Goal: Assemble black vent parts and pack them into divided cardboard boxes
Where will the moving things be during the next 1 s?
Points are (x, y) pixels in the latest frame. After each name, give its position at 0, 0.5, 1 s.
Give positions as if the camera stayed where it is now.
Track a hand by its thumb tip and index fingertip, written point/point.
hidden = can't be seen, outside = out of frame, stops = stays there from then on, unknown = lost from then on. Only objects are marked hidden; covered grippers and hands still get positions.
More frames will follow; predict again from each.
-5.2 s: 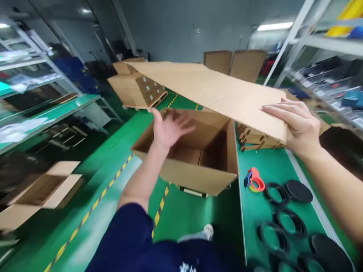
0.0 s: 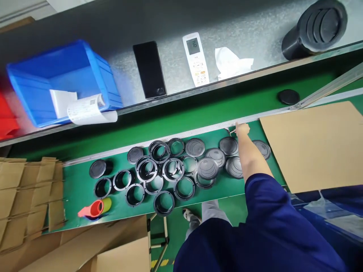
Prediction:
large open cardboard box: (96, 249) outside outside

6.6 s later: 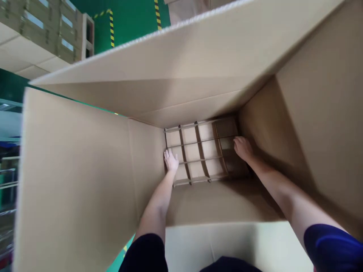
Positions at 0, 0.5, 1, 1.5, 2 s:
cardboard divider grid: (204, 151) (207, 149) (206, 144) (206, 147) (212, 144)
left hand: (176, 154)/(169, 149) (180, 146)/(174, 141) (187, 149)/(179, 142) (196, 159)/(194, 151) (198, 168)/(195, 158)
right hand: (236, 144)/(234, 140) (232, 124)/(235, 116) (221, 134)/(227, 123) (212, 149)/(213, 142) (207, 165)/(204, 156)

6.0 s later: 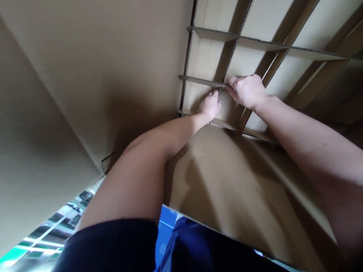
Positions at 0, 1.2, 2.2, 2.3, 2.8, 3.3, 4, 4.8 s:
left hand: (220, 101)/(218, 94) (224, 71)/(223, 76) (216, 103)/(213, 104) (217, 102)/(214, 100) (215, 102)/(217, 99) (188, 95)/(186, 88) (184, 99)/(186, 87) unknown
right hand: (226, 87)/(228, 87) (227, 96)/(221, 90) (228, 107)/(220, 97) (229, 100)/(223, 90) (229, 98)/(223, 90) (206, 95)/(202, 84) (200, 84)/(198, 86) (199, 88)/(198, 89)

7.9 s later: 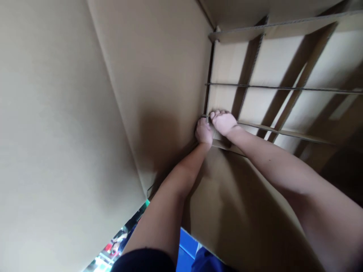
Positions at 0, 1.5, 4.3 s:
cardboard divider grid: (295, 89) (321, 95) hidden
left hand: (206, 125)/(208, 121) (237, 128)/(228, 110) unknown
right hand: (213, 120)/(214, 116) (287, 139)/(280, 129) outside

